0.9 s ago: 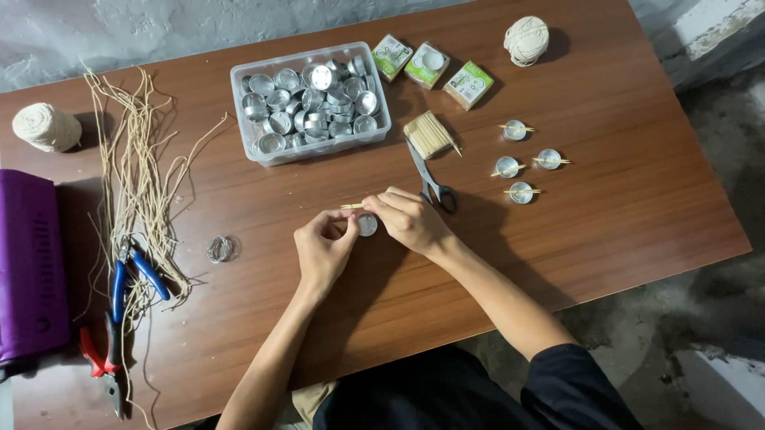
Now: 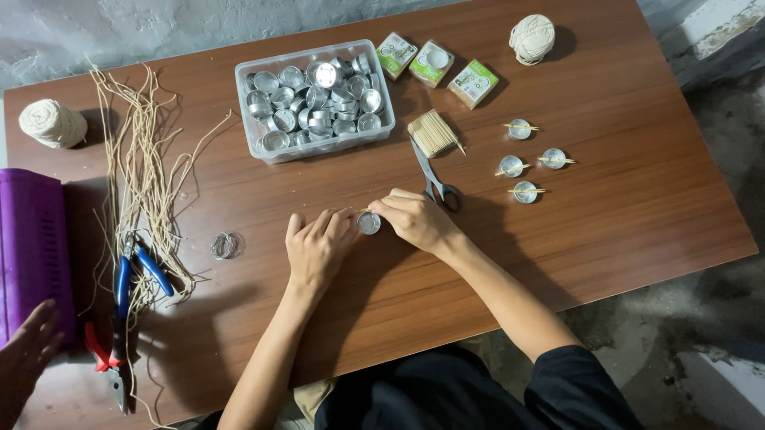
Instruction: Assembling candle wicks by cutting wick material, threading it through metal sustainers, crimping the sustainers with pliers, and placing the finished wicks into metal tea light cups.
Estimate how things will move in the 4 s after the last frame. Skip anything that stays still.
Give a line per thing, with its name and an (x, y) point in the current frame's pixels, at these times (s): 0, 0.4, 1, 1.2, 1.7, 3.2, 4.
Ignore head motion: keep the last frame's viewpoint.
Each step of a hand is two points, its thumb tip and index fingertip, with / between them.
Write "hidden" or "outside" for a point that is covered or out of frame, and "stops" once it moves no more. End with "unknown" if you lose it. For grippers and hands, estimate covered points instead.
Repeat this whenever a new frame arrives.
pair of wooden toothpicks: (361, 211) (363, 215) (361, 215) (365, 209) (401, 187) (393, 198) (351, 204)
left hand: (350, 218)/(349, 217) (351, 219)/(347, 218) (350, 223)/(350, 220) (356, 225)/(357, 220) (381, 197)/(382, 195) (393, 205)/(394, 201) (341, 206)/(338, 215)
right hand: (382, 203)/(369, 210) (378, 211)/(371, 215) (375, 211)/(369, 208) (379, 205)/(373, 205) (409, 183)/(406, 185) (403, 194)/(399, 195) (366, 199)/(368, 206)

